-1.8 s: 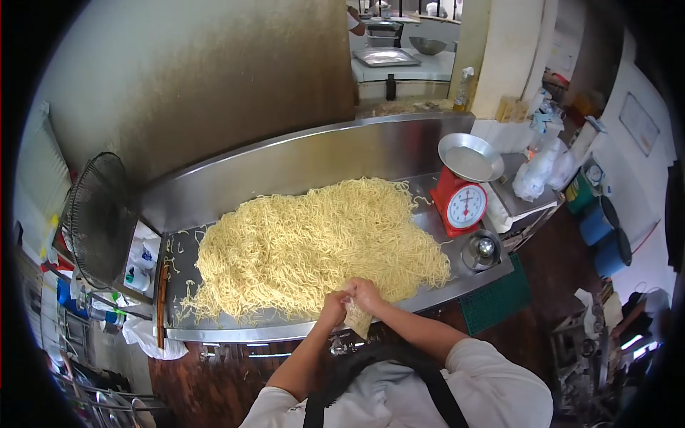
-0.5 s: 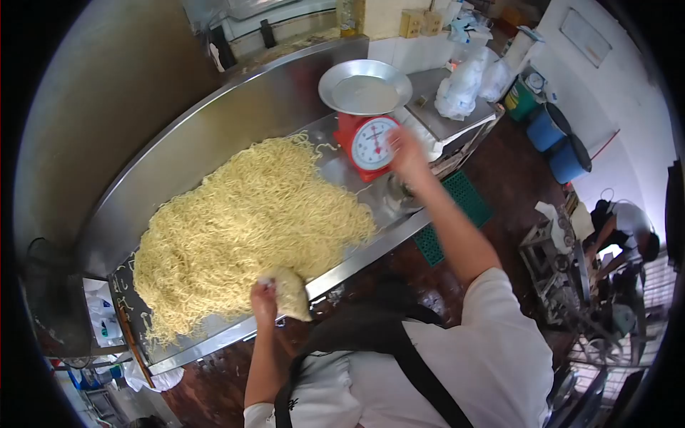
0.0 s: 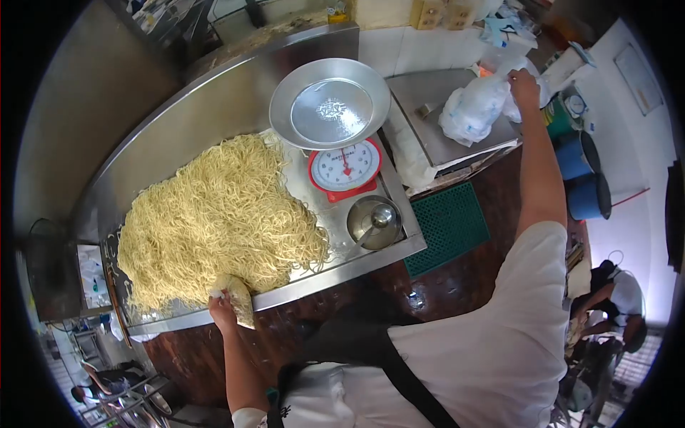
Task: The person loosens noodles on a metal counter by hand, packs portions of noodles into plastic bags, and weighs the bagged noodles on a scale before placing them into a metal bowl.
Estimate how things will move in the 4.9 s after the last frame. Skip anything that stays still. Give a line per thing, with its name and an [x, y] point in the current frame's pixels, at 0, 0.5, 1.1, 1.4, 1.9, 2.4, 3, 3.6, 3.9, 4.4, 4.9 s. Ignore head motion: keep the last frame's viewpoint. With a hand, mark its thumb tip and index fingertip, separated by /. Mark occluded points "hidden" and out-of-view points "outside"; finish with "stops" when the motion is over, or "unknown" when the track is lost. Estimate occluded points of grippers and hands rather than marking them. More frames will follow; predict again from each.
clear plastic bag of noodles: [237, 300] [240, 305] outside outside outside hidden hidden hidden hidden hidden hidden
clear plastic noodle bag: hidden hidden [163, 388] outside [177, 392] [135, 358] [98, 283] [111, 284] [112, 284] [111, 295] [109, 302]
left hand: [226, 294]/[224, 293] [219, 320]/[220, 317] outside outside [171, 396]/[172, 394] [130, 368]/[130, 367] [85, 280]/[85, 280] [115, 299]/[113, 295] [119, 302]/[118, 299] [119, 307]/[120, 305] [108, 303]/[106, 294]
right hand: [513, 78]/[510, 72] [494, 28]/[490, 15] [179, 394]/[178, 390] [173, 422]/[177, 424] [150, 342]/[137, 341] [116, 292]/[111, 288] [62, 296]/[57, 289] [114, 292]/[111, 283] [118, 291]/[115, 283] [120, 292]/[120, 286] [126, 290]/[122, 285]

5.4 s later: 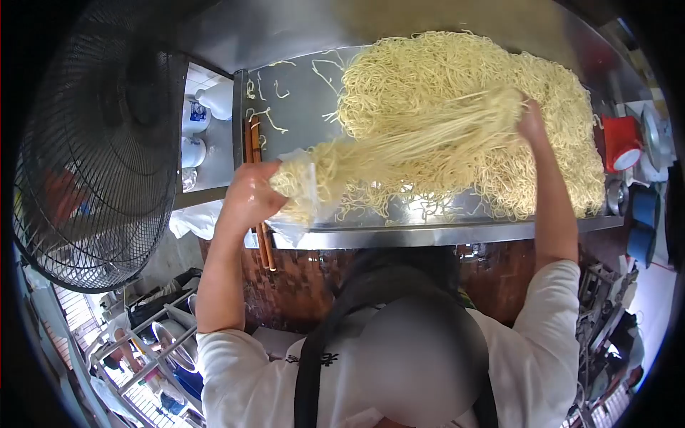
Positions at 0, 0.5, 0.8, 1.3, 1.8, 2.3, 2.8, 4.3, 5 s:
clear plastic noodle bag: [300, 187] [310, 165] [324, 177] [338, 183] [319, 211] [318, 178] [302, 167] [333, 193] hidden
left hand: [288, 193]/[287, 175] [339, 191]/[326, 177] [358, 197]/[356, 190] [351, 178]/[352, 158] [315, 207]/[314, 187] [309, 182]/[304, 162] [291, 171]/[301, 176] [297, 179]/[317, 180] unknown
right hand: [508, 107]/[501, 93] [354, 166]/[350, 162] [325, 174]/[318, 165] [372, 185]/[361, 165] [395, 127]/[390, 112] [487, 66]/[480, 50] [333, 178]/[326, 166] [350, 159]/[337, 139] unknown

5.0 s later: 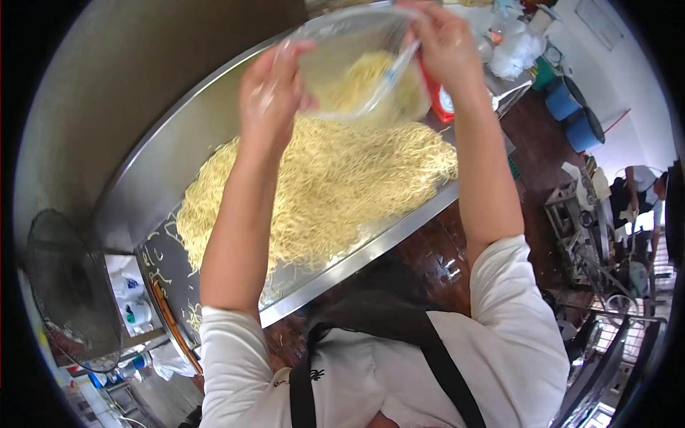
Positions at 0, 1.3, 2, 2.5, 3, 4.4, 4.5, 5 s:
clear plastic noodle bag: [362, 73] [470, 40] [377, 204] [294, 273] [280, 279] [293, 272] [296, 269] [291, 281]
left hand: [294, 50]/[313, 53] [468, 10]/[455, 7] [329, 170]/[337, 176] [255, 274]/[265, 271] [290, 269]/[277, 253] [291, 262]/[290, 258] [295, 262]/[295, 256] [288, 266]/[281, 257]
right hand: [408, 26]/[402, 17] [482, 176]/[477, 170] [401, 196]/[388, 193] [351, 240]/[347, 236] [290, 273]/[285, 261] [292, 251]/[292, 250] [295, 247]/[293, 243] [297, 265]/[290, 252]

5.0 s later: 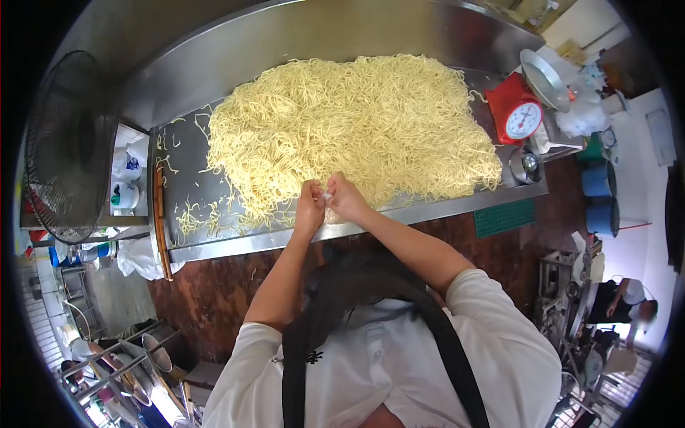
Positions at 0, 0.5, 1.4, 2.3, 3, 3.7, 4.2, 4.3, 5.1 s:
clear plastic noodle bag: [330, 208] [337, 209] [311, 280] outside outside outside outside outside hidden
clear plastic noodle bag: hidden hidden hidden hidden hidden [523, 243] [384, 340] [335, 343] [234, 295]
left hand: [321, 196]/[318, 184] [327, 196]/[328, 192] [332, 305]/[333, 304] [393, 412]/[384, 412] [498, 278]/[486, 273] [469, 296]/[458, 284] [360, 360]/[355, 358] [331, 368]/[328, 368] [219, 297]/[215, 294]
right hand: [331, 199]/[330, 182] [333, 204]/[328, 195] [391, 192]/[387, 191] [519, 219]/[517, 217] [600, 110]/[597, 107] [532, 243]/[525, 242] [419, 316]/[409, 317] [393, 298]/[375, 296] [215, 166]/[210, 157]

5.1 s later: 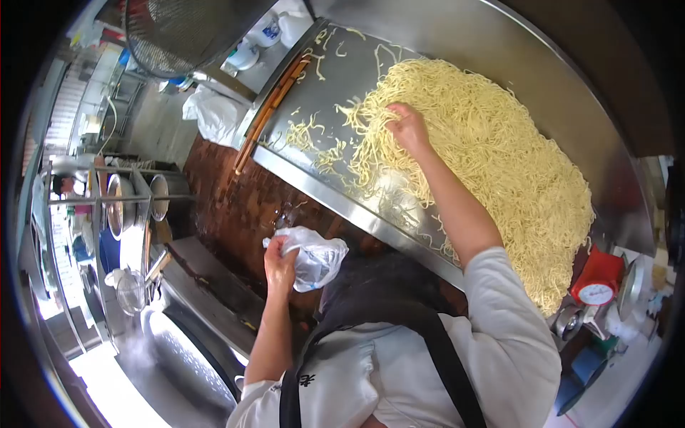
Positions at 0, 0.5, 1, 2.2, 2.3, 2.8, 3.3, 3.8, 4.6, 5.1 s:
clear plastic noodle bag: [312, 258] [310, 156] [285, 159] [351, 58] [347, 71] [343, 86] [304, 78] [326, 77] [346, 99] [315, 96]
left hand: [295, 249]/[292, 241] [297, 127]/[297, 121] [277, 142]/[279, 137] [337, 90]/[337, 83] [336, 90]/[335, 86] [345, 111]/[350, 90] [309, 72]/[316, 59] [321, 85]/[334, 70] [349, 105]/[355, 81] [323, 89]/[331, 75]
right hand: [387, 122]/[387, 109] [352, 48]/[355, 22] [402, 90]/[397, 74] [348, 81]/[355, 65] [363, 101]/[368, 80] [360, 111]/[356, 93] [401, 97]/[405, 73] [491, 116]/[496, 108] [360, 123]/[357, 111] [381, 90]/[381, 77]

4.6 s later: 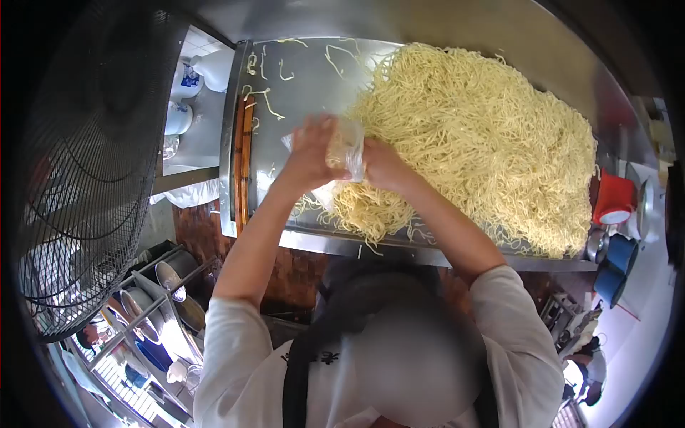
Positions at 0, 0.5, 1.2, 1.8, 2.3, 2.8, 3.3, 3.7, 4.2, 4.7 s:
clear plastic noodle bag: [335, 153] [314, 199] [307, 153] [320, 172] [326, 170] [321, 162] [312, 170] [308, 202] [341, 200] [561, 269]
left hand: [341, 158]/[334, 126] [318, 184]/[318, 157] [326, 192]/[308, 172] [280, 152]/[287, 158] [341, 162]/[342, 154] [347, 179]/[342, 159] [299, 195]/[287, 171] [284, 178]/[284, 164] [280, 204]/[286, 194] [574, 236]/[570, 234]
right hand: [358, 166]/[347, 152] [370, 122]/[363, 106] [378, 150]/[369, 130] [350, 183]/[350, 153] [353, 181]/[363, 154] [373, 152]/[368, 144] [557, 73]/[551, 63] [333, 143]/[325, 110] [420, 191]/[397, 172] [585, 270]/[585, 259]

